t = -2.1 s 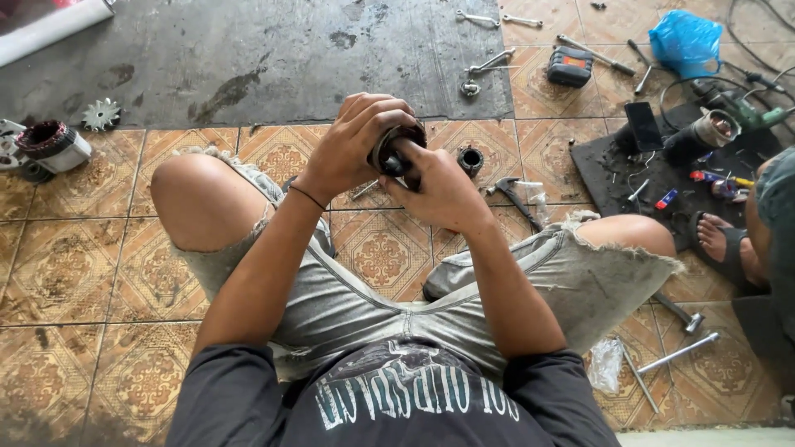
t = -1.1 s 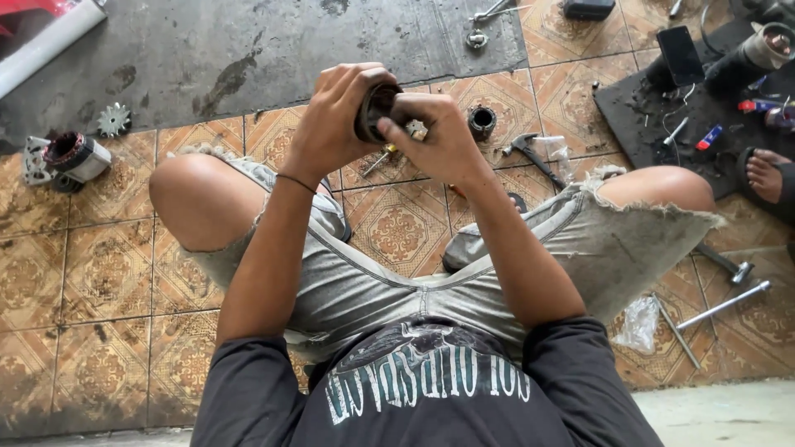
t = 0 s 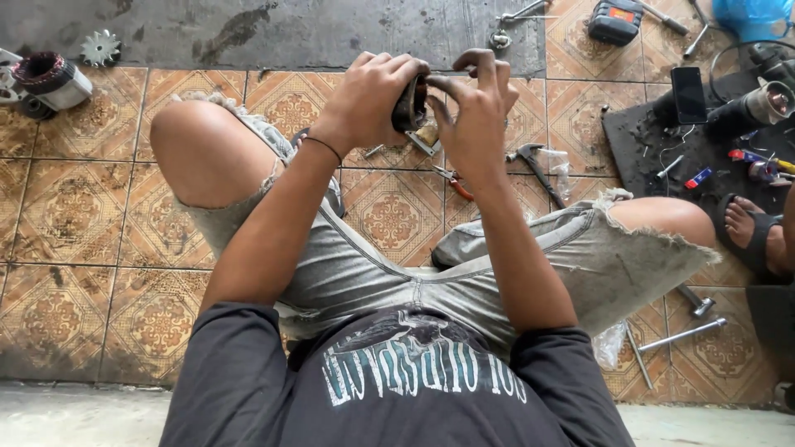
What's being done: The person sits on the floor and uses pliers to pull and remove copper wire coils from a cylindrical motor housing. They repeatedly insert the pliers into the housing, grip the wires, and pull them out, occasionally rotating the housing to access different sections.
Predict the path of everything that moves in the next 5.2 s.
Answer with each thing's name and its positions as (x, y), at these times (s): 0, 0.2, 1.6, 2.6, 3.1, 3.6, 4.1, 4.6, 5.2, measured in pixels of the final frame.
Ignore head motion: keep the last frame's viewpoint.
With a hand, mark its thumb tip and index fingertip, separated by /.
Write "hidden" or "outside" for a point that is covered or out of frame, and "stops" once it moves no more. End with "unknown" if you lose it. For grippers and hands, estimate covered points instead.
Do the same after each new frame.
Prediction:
black cylindrical motor housing: (409, 104) (402, 107) (397, 130) (369, 297) (377, 271) (438, 72) outside outside outside
orange-handled needle-nose pliers: (455, 183) (455, 183) (455, 183) (455, 183) (455, 183) (455, 183) (455, 183) (456, 180) (501, 133)
copper wire strands: (425, 89) (413, 97) (408, 132) (407, 260) (425, 246) (470, 25) outside outside outside
left hand: (405, 135)/(421, 68) (390, 127)/(403, 83) (404, 140)/(404, 108) (346, 328)/(366, 283) (357, 302)/(393, 264) (431, 124)/(456, 60) (463, 39)/outside outside outside
right hand: (426, 96)/(429, 77) (416, 96)/(417, 89) (409, 125)/(413, 139) (420, 256)/(480, 262) (459, 232)/(501, 263) (469, 49)/(469, 39) outside (454, 186)/(465, 186) (478, 114)/(490, 126)

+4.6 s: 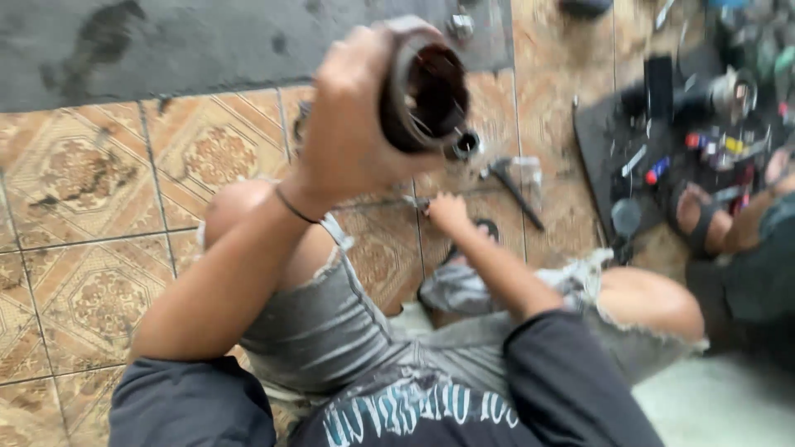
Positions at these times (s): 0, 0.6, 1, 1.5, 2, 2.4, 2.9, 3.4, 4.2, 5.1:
black cylindrical motor housing: (425, 92) (395, 154) (353, 93) (396, 88) (407, 98) (396, 100) (368, 107) (375, 136) (380, 110) (385, 144)
orange-handled needle-nose pliers: (425, 205) (477, 179) outside (464, 123) (455, 130) (450, 127) (435, 134) (448, 146) (433, 139) (472, 141)
copper wire strands: (435, 62) (499, 39) outside (466, 32) (474, 37) (466, 45) (419, 83) (445, 101) (424, 67) (411, 121)
left hand: (453, 146)/(424, 41) (432, 225)/(430, 84) (393, 145)/(374, 27) (416, 128)/(408, 36) (427, 139)/(421, 49) (415, 134)/(410, 46) (384, 136)/(382, 65) (367, 174)/(386, 95) (380, 148)/(387, 67) (376, 180)/(394, 119)
right hand: (425, 216)/(435, 210) (451, 162)/(464, 169) (572, 52)/(590, 98) (455, 155)/(484, 177) (450, 148)/(482, 173) (449, 153)/(475, 157) (429, 168)/(434, 147) (459, 172)/(454, 155) (443, 165)/(433, 138) (487, 166)/(496, 162)

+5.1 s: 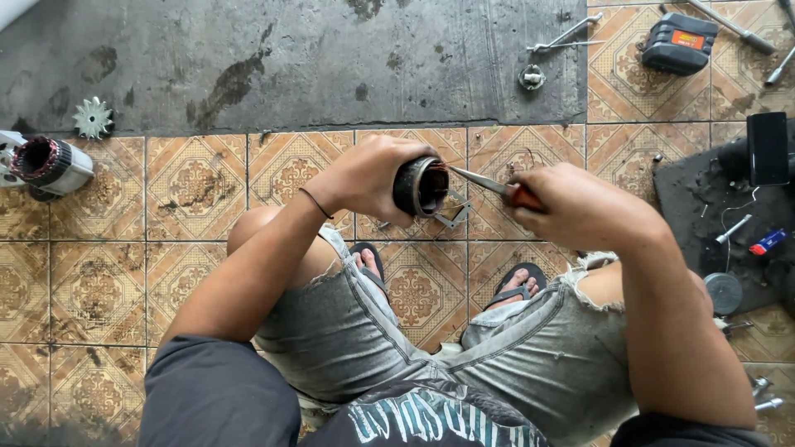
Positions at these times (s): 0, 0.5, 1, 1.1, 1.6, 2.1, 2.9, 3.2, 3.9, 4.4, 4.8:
black cylindrical motor housing: (421, 186) (422, 173) (423, 188) (402, 193) (415, 167) (428, 158) (387, 308) (381, 306) (415, 228) (430, 217) (421, 240)
orange-handled needle-nose pliers: (507, 191) (484, 189) (500, 196) (581, 174) (529, 175) (485, 164) (494, 321) (505, 323) (499, 255) (491, 233) (503, 251)
copper wire strands: (447, 168) (447, 146) (444, 172) (427, 176) (432, 163) (444, 141) (425, 297) (426, 296) (440, 208) (445, 195) (451, 219)
left hand: (409, 217)/(433, 165) (417, 212)/(430, 154) (410, 220)/(423, 180) (391, 223)/(400, 196) (421, 206)/(409, 167) (428, 195)/(424, 129) (363, 338)/(374, 291) (359, 331)/(371, 293) (416, 261)/(421, 205) (436, 250)/(427, 199) (415, 270)/(432, 222)
right hand: (518, 217)/(531, 214) (492, 211)/(490, 194) (515, 211)/(522, 217) (579, 200)/(585, 209) (533, 199)/(538, 153) (492, 192)/(493, 157) (486, 330)/(485, 322) (499, 338)/(487, 315) (496, 281)/(486, 218) (491, 255)/(491, 198) (506, 276)/(489, 220)

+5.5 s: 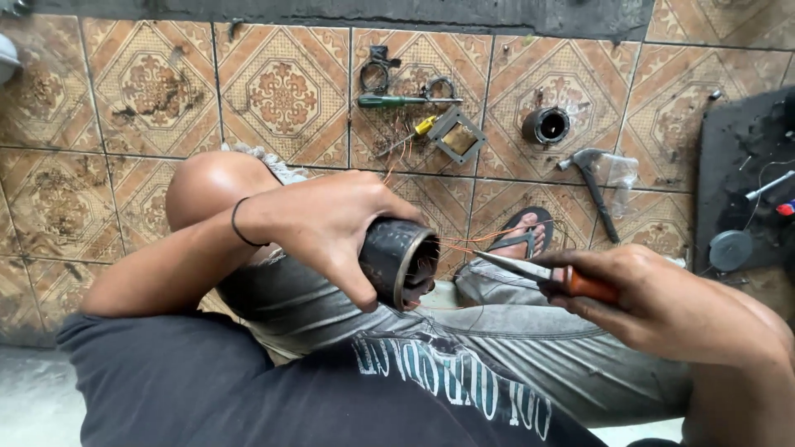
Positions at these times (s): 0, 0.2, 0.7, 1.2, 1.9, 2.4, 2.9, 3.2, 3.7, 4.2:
black cylindrical motor housing: (399, 262) (401, 254) (422, 225) (409, 211) (393, 0) outside (392, 92) (441, 180) (502, 180) (529, 171)
orange-handled needle-nose pliers: (559, 278) (587, 292) (583, 174) (476, 178) (478, 208) stops
copper wire strands: (472, 246) (452, 240) (573, 199) (622, 109) outside outside (395, 74) (469, 149) (544, 170) (577, 158)
left hand: (370, 298)/(399, 258) (374, 283)/(437, 232) (415, 267)/(475, 194) (420, 273)/(452, 157) (417, 12)/outside outside (478, 176)/(406, 9) (495, 239)/(467, 100) (534, 206)/(534, 119) (519, 195)/(567, 120)
right hand: (551, 302)/(527, 275) (586, 318)/(536, 258) (589, 185)/(584, 178) (487, 196)/(485, 190) (482, 132)/(480, 163) (551, 165)/(561, 93) (450, 151)/(449, 187) (504, 185)/(507, 105) (545, 179)/(565, 161) (598, 157)/(595, 149)

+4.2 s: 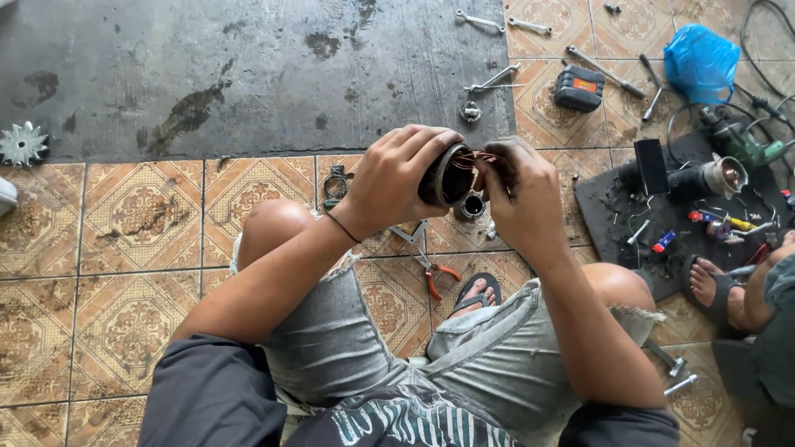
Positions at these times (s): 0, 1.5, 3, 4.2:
black cylindrical motor housing: (448, 174) (436, 175) (438, 196) (383, 285)
copper wire strands: (472, 161) (453, 161) (469, 179) (407, 255)
left hand: (449, 197)/(458, 135) (452, 213)/(458, 147) (436, 231)/(459, 166) (363, 314)/(375, 268)
right hand: (482, 159)/(480, 155) (441, 180)/(455, 180) (472, 186)/(474, 176) (407, 242)/(452, 250)

